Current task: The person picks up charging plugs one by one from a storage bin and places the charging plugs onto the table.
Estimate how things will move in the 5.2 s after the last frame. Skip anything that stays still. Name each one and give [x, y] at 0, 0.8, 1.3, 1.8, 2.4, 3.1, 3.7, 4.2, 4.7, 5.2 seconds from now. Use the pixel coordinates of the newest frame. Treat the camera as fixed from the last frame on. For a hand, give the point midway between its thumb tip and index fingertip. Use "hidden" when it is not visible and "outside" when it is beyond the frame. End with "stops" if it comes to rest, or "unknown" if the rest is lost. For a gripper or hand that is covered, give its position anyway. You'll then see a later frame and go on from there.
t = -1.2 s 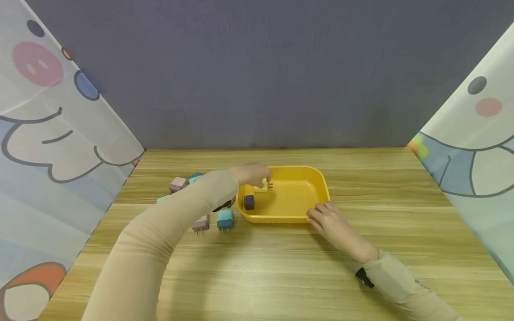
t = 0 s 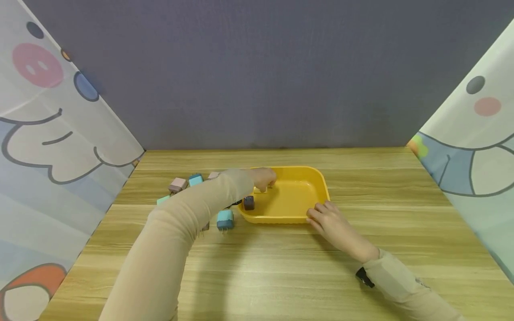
yellow charging plug: [260, 188] [259, 190] hidden hidden hidden hidden hidden [224, 188] [208, 193] [195, 201]
left hand: [265, 191] [261, 193] [264, 185] [266, 186] [260, 186] [250, 187] [236, 190] [224, 195] [206, 199] [192, 206]

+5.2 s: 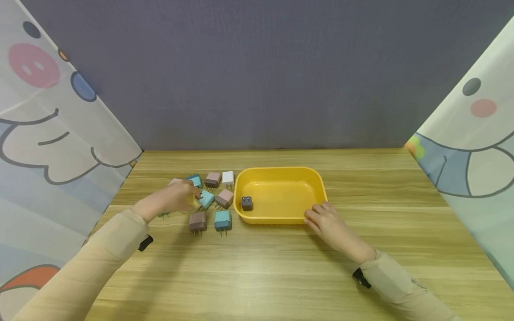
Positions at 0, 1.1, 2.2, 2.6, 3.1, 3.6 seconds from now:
yellow charging plug: [193, 202] [178, 219] [174, 226] stops
left hand: [190, 206] [175, 225] [173, 231] [174, 231] [178, 225] unknown

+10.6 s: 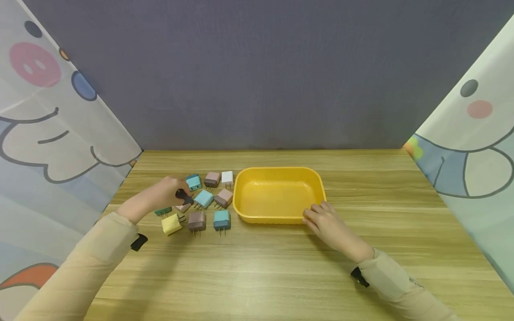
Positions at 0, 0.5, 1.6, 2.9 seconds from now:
black charging plug: [184, 196] [169, 201] [155, 216] hidden
left hand: [181, 202] [166, 207] [150, 222] unknown

